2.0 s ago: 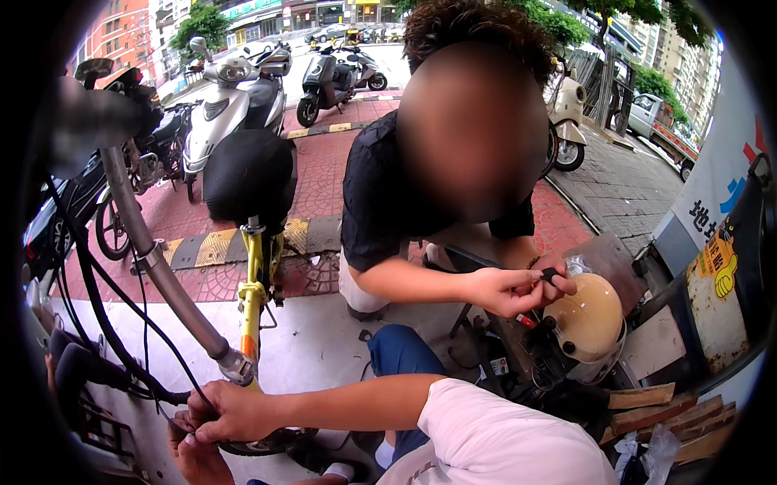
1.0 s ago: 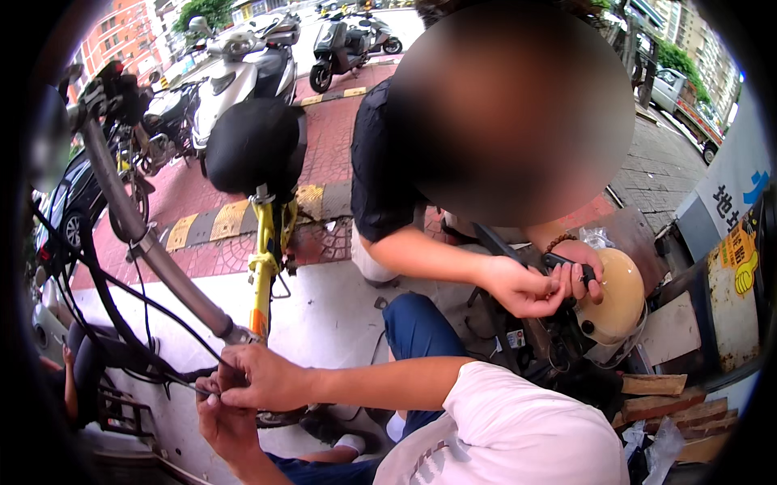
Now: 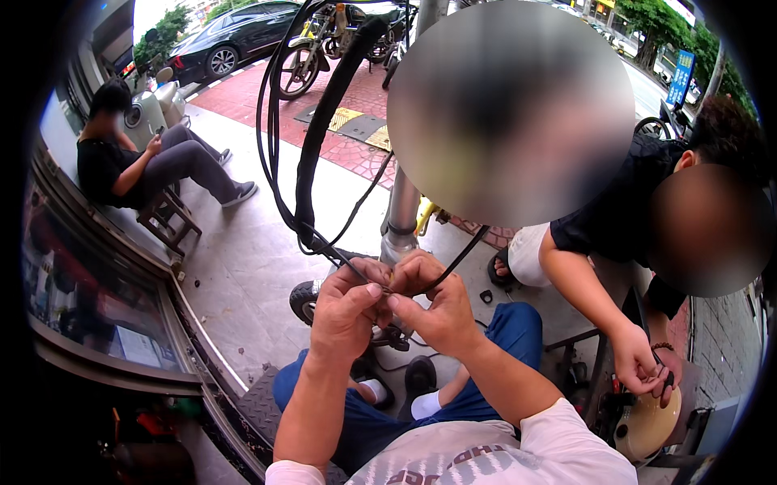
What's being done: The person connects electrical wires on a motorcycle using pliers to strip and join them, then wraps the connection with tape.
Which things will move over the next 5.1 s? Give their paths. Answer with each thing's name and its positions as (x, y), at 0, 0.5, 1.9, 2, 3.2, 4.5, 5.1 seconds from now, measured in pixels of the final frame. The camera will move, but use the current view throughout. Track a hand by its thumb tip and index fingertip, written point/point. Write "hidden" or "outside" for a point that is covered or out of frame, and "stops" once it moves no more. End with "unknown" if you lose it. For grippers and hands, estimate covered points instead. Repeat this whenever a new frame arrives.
red lighter: hidden hidden hidden hidden hidden (403, 339) (411, 277)
black cable with spliced wires: (384, 291) (386, 294) (337, 267) (338, 265) (344, 265) (381, 270) (343, 283)
left hand: (374, 284)/(378, 279) (377, 293)/(380, 282) (313, 253)/(326, 232) (314, 252)/(328, 232) (316, 247)/(327, 233) (347, 243)/(373, 252) (316, 255)/(338, 234)
right hand: (392, 298)/(400, 292) (392, 303)/(396, 292) (599, 352)/(607, 338) (600, 353)/(608, 339) (572, 371)/(577, 362) (374, 346)/(373, 330) (391, 288)/(398, 276)

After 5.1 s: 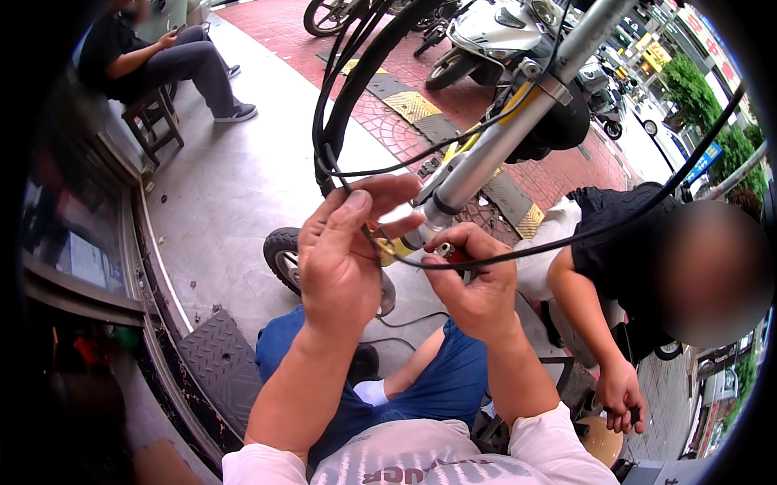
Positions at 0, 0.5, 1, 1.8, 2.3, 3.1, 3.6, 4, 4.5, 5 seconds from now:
red lighter: (454, 256) (404, 251) (407, 252) (403, 252) (402, 252) stops
left hand: (358, 197)/(391, 181) (352, 196)/(395, 188) (363, 198)/(402, 193) (364, 198)/(401, 195) (349, 201)/(394, 198) stops
right hand: (425, 261)/(435, 250) (378, 263)/(385, 234) (382, 259)/(390, 236) (379, 259)/(383, 237) (376, 266)/(385, 242) (371, 269)/(380, 242) (380, 265)/(385, 246) (375, 270)/(383, 244) stops

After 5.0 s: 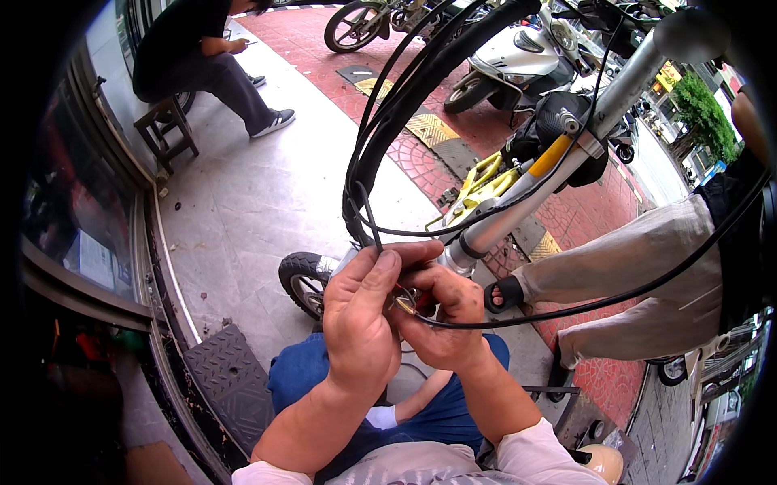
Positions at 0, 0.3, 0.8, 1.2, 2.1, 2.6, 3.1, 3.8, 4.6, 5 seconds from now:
red lighter: (420, 299) (420, 301) (422, 301) (426, 303) (428, 305) hidden hidden (464, 295) (448, 264) (496, 269)
black cable with spliced wires: (403, 303) (405, 304) (405, 301) (409, 298) (410, 300) (408, 279) (413, 287) (417, 244) (404, 221) (467, 221)
left hand: (383, 255)/(418, 248) (386, 255)/(421, 248) (387, 254)/(421, 247) (386, 252)/(421, 246) (391, 252)/(425, 246) (389, 235)/(417, 233) (406, 243)/(423, 253) (401, 223)/(423, 216) (363, 197)/(395, 184) (405, 196)/(451, 202)
right hand: (397, 312)/(406, 289) (398, 313)/(406, 290) (401, 313)/(407, 288) (405, 310)/(413, 294) (403, 311)/(415, 293) (324, 460)/(324, 440) outside/(395, 466) (439, 302)/(437, 296) (422, 269)/(426, 269) (473, 272)/(470, 270)

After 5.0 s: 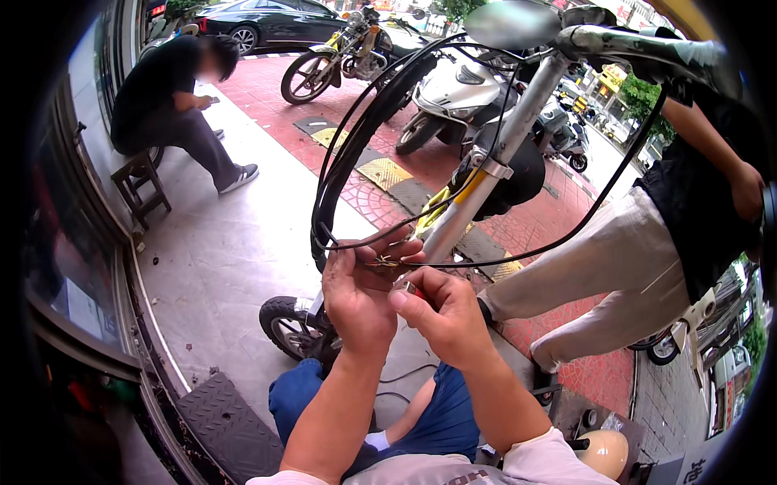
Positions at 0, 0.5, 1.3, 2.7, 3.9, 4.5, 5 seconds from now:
red lighter: (415, 292) (423, 291) (424, 286) (424, 280) (420, 284) (453, 324) (474, 314)
black cable with spliced wires: (386, 261) (396, 266) (402, 266) (407, 257) (404, 261) (366, 255) (341, 259)
left hand: (338, 251)/(372, 249) (368, 256)/(382, 238) (378, 262)/(390, 242) (391, 254)/(403, 239) (383, 259)/(395, 240) (355, 227)/(366, 218) (331, 224)/(345, 212)
right hand: (395, 297)/(397, 297) (402, 294)/(414, 291) (409, 284)/(429, 264) (409, 277)/(424, 257) (405, 283)/(422, 260) (441, 310)/(453, 304) (466, 295)/(461, 297)

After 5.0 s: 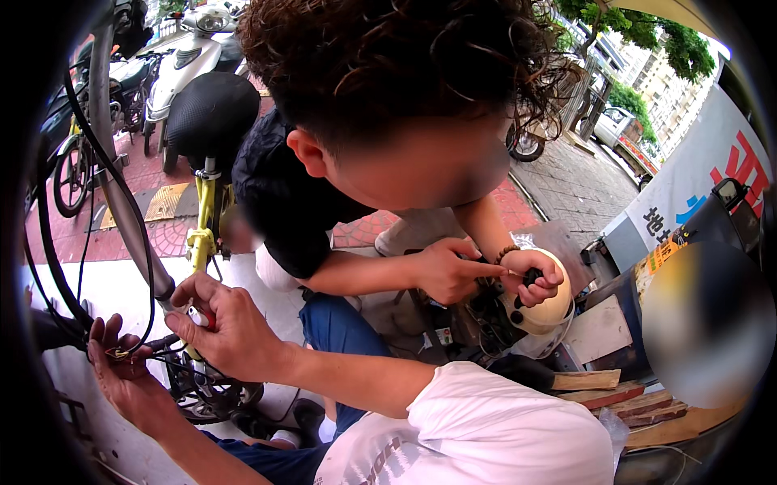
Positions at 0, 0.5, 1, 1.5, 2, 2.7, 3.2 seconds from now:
red lighter: (202, 316) (193, 329) (190, 329) (191, 328) (201, 337) (216, 349) (520, 269)
right hand: (171, 317)/(183, 310) (165, 330)/(177, 327) stops

